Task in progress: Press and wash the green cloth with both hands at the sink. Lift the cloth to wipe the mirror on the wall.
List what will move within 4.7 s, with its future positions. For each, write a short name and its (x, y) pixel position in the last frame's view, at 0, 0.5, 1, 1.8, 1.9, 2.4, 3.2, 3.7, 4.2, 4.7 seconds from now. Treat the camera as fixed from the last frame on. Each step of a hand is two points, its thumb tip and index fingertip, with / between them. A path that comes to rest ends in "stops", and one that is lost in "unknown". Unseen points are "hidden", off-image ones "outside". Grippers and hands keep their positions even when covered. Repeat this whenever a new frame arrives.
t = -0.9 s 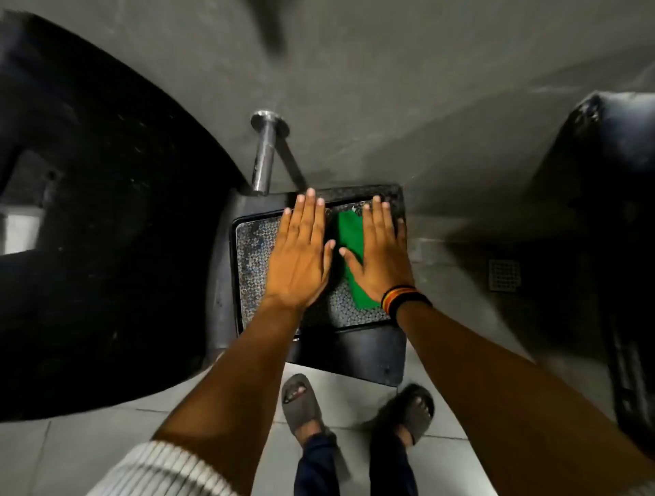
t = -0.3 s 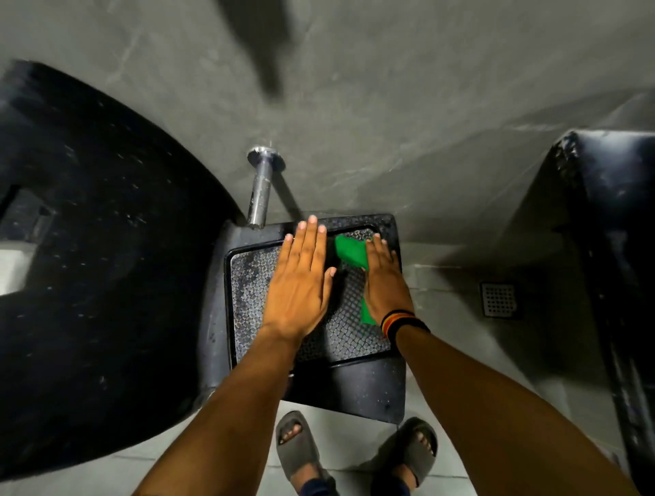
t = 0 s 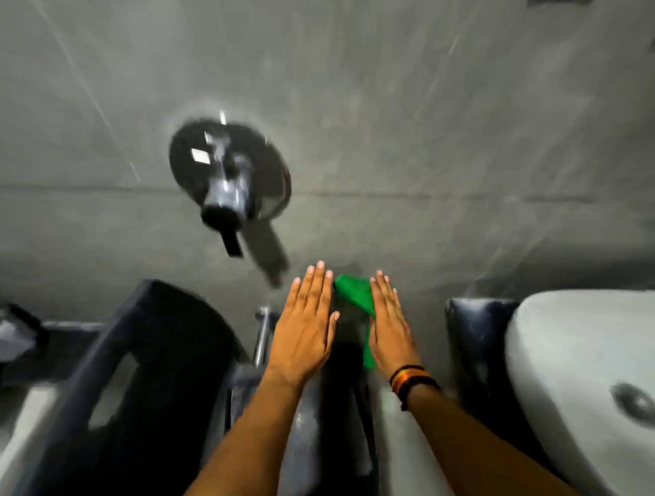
green cloth: (362, 304) hidden hidden outside outside (654, 71) hidden hidden hidden outside

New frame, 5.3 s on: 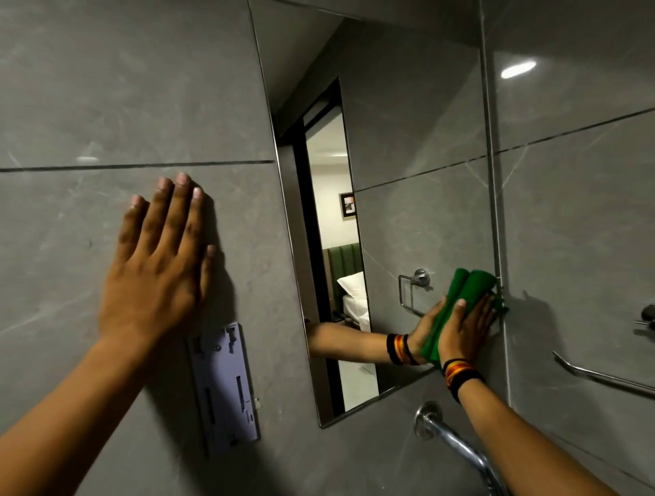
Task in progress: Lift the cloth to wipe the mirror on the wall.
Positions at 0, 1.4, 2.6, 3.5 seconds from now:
green cloth: (466, 307) (395, 144) (292, 67) (194, 261)
left hand: (208, 246)/(187, 188) (208, 249)/(188, 191) (92, 186)/(27, 88) (44, 404)/outside
right hand: (464, 303)/(486, 297) (391, 141)/(411, 117) (297, 98)/(319, 48) (203, 291)/(225, 229)

